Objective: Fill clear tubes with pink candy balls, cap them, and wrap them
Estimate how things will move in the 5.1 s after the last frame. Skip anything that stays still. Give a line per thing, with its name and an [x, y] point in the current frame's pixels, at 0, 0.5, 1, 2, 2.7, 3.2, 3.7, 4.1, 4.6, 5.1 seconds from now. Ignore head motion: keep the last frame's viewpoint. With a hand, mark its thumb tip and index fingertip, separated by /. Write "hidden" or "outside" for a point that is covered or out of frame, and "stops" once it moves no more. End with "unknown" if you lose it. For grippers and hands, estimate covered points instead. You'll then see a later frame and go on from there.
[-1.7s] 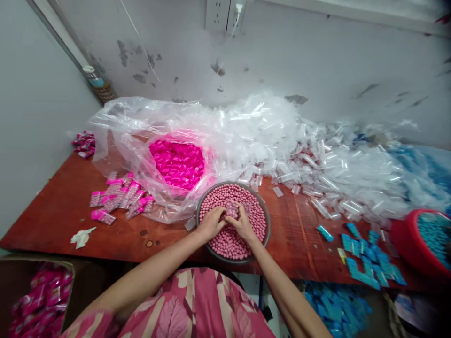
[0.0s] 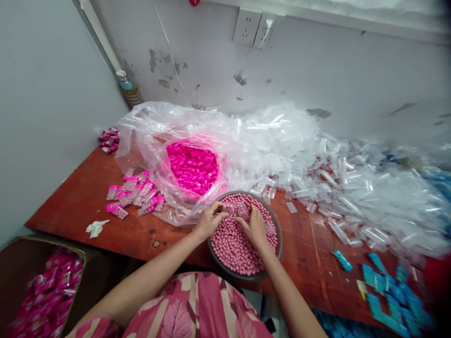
clear plastic candy tube: [235, 211] [238, 220] [241, 223] [231, 216] [174, 198] [183, 194] [198, 206] [199, 211] [204, 213] [199, 213]
bright pink tube cap: hidden hidden hidden hidden [195, 179] [191, 189] [199, 198] [203, 205] [208, 211] [201, 202]
left hand: [227, 214]/[227, 209] [233, 223]/[238, 219] [235, 225]/[241, 221] [224, 219]/[228, 216] [173, 197]/[180, 197] [182, 189]/[185, 189] [199, 208]/[204, 202] [201, 214]/[206, 215] [204, 214]/[209, 216] [199, 207]/[202, 204]
right hand: [240, 216]/[248, 203] [239, 229]/[235, 219] [243, 232]/[242, 226] [239, 214]/[238, 211] [194, 180]/[195, 182] [191, 189]/[194, 188] [205, 205]/[200, 199] [207, 213]/[203, 212] [208, 215]/[196, 199] [197, 217]/[202, 196]

